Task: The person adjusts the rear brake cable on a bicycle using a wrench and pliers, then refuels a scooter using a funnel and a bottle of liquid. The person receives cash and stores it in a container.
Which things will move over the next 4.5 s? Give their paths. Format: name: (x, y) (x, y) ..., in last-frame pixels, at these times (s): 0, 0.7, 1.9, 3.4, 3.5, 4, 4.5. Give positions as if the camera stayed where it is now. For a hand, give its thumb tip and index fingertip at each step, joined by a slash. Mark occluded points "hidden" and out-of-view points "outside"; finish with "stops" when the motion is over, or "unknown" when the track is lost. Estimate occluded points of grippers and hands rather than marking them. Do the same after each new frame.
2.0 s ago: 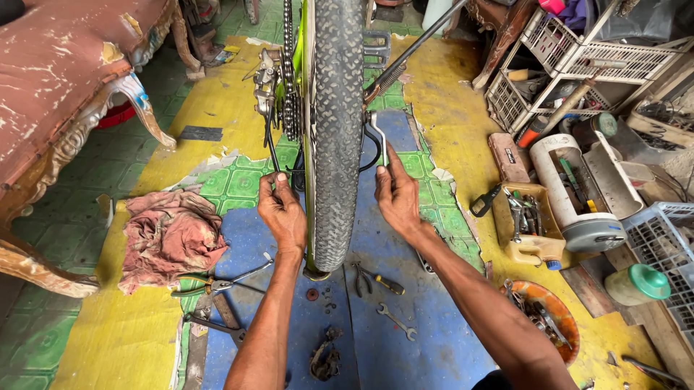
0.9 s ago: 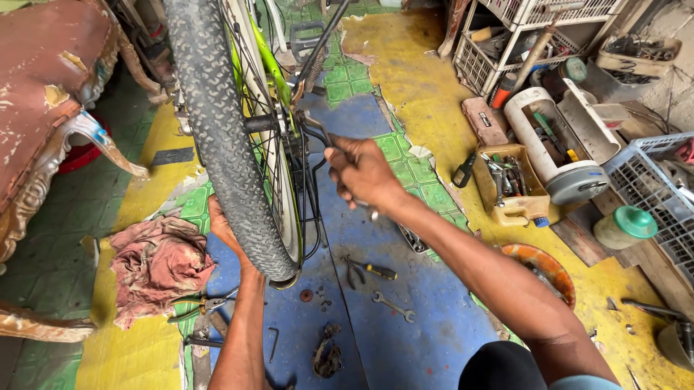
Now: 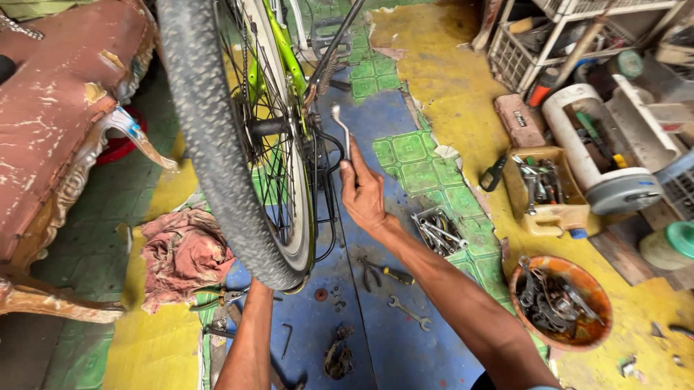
silver offset ring wrench: (349, 158) (331, 170) (369, 150) (376, 150) (378, 147) (363, 143) (370, 151)
left hand: (270, 203)/(263, 204) (237, 200)/(243, 201) (239, 184)/(251, 189) stops
right hand: (345, 164)/(353, 134) (338, 163)/(335, 140) (345, 164)/(349, 134) (340, 161)/(345, 133) (338, 157)/(342, 131) (341, 158)/(347, 122) (340, 170)/(347, 135)

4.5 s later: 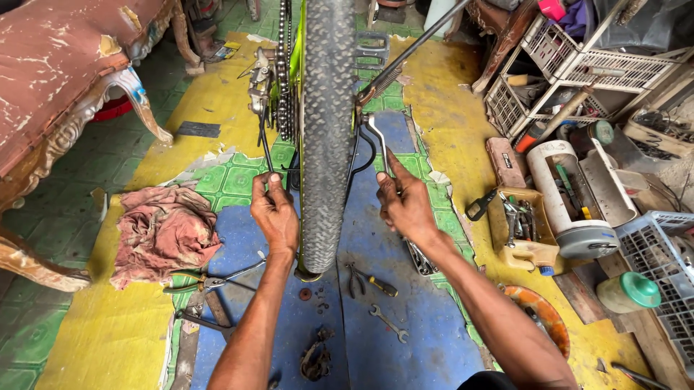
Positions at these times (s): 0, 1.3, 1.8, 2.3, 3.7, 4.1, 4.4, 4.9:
thin black wrench: (267, 152) (249, 272) hidden hidden hidden hidden hidden hidden
crumpled pinkish-red rag: (165, 233) (165, 233) (94, 86) outside outside hidden hidden hidden
left hand: (275, 175)/(283, 180) (227, 217)/(226, 220) (218, 119)/(217, 127) outside outside unknown
right hand: (377, 179)/(384, 150) (372, 289)/(362, 285) (453, 346)/(425, 326) unknown

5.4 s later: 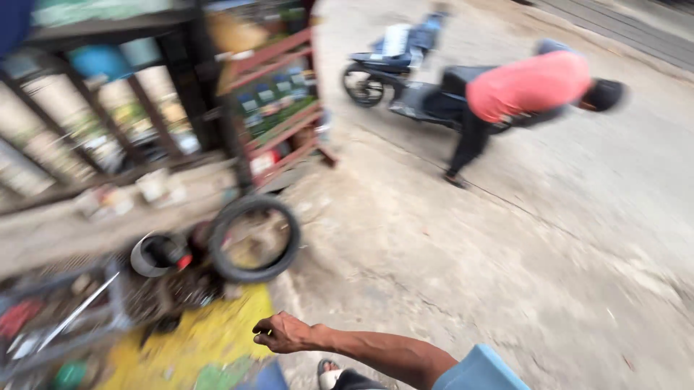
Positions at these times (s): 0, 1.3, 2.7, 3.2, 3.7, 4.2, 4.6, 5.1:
yellow plastic funnel: (236, 34) outside outside outside (329, 21) (312, 30) (291, 33) (283, 38)
left hand: (179, 354)/(164, 354) (234, 41)/(214, 45) outside (309, 38)/(302, 40) (313, 61)/(307, 65) (303, 62)/(303, 69) (285, 60)/(287, 69) (277, 62)/(278, 71)
right hand: (252, 337)/(250, 329) (328, 113)/(325, 114) (327, 46)/(323, 48) (333, 21)/(329, 35) (333, 39)/(332, 47) (320, 43)/(324, 55) (306, 10)/(309, 11) outside

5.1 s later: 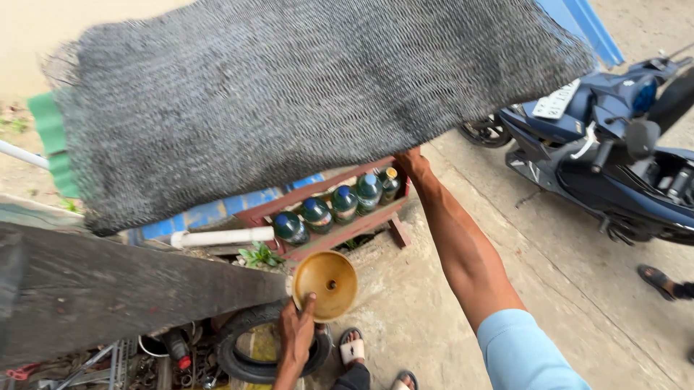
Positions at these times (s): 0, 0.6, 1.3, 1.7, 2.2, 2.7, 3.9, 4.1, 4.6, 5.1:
yellow plastic funnel: (325, 285) (340, 269) (352, 241) (472, 245) (680, 315) outside outside outside outside outside
glass bottle of green fuel: hidden hidden (417, 175) (534, 292) outside outside outside outside outside outside
brown bottle stopper: hidden hidden (434, 192) (595, 301) outside outside outside outside outside outside
left hand: (311, 293)/(313, 299) (326, 277)/(329, 279) (343, 256)/(347, 258) (465, 266)/(474, 262) (654, 334)/(662, 337) (690, 276)/(686, 278) outside outside outside outside
right hand: (380, 134)/(388, 119) (377, 143)/(388, 120) (419, 201)/(446, 151) (562, 331)/(616, 284) outside outside outside outside outside outside

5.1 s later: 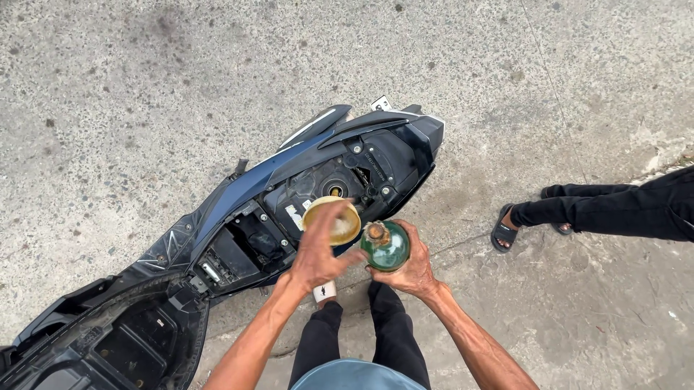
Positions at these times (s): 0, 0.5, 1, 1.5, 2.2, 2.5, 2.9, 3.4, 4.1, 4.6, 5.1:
yellow plastic funnel: (334, 220) (334, 220) (334, 220) (334, 220) (333, 206) (333, 195) stops
glass bottle of green fuel: (385, 246) (367, 250) (358, 257) (353, 263) (379, 247) (375, 234) (385, 246) stops
left hand: (364, 256)/(343, 208) (372, 226)/(360, 230) (359, 234)/(347, 239) (318, 217)/(307, 230) (308, 208)/(302, 217) (310, 198)/(304, 208) stops
right hand: (370, 271)/(392, 222) (346, 274)/(374, 223) (340, 284)/(359, 229) (341, 291)/(358, 238) (365, 268)/(386, 225) (366, 256)/(383, 212) (372, 259)/(389, 218) stops

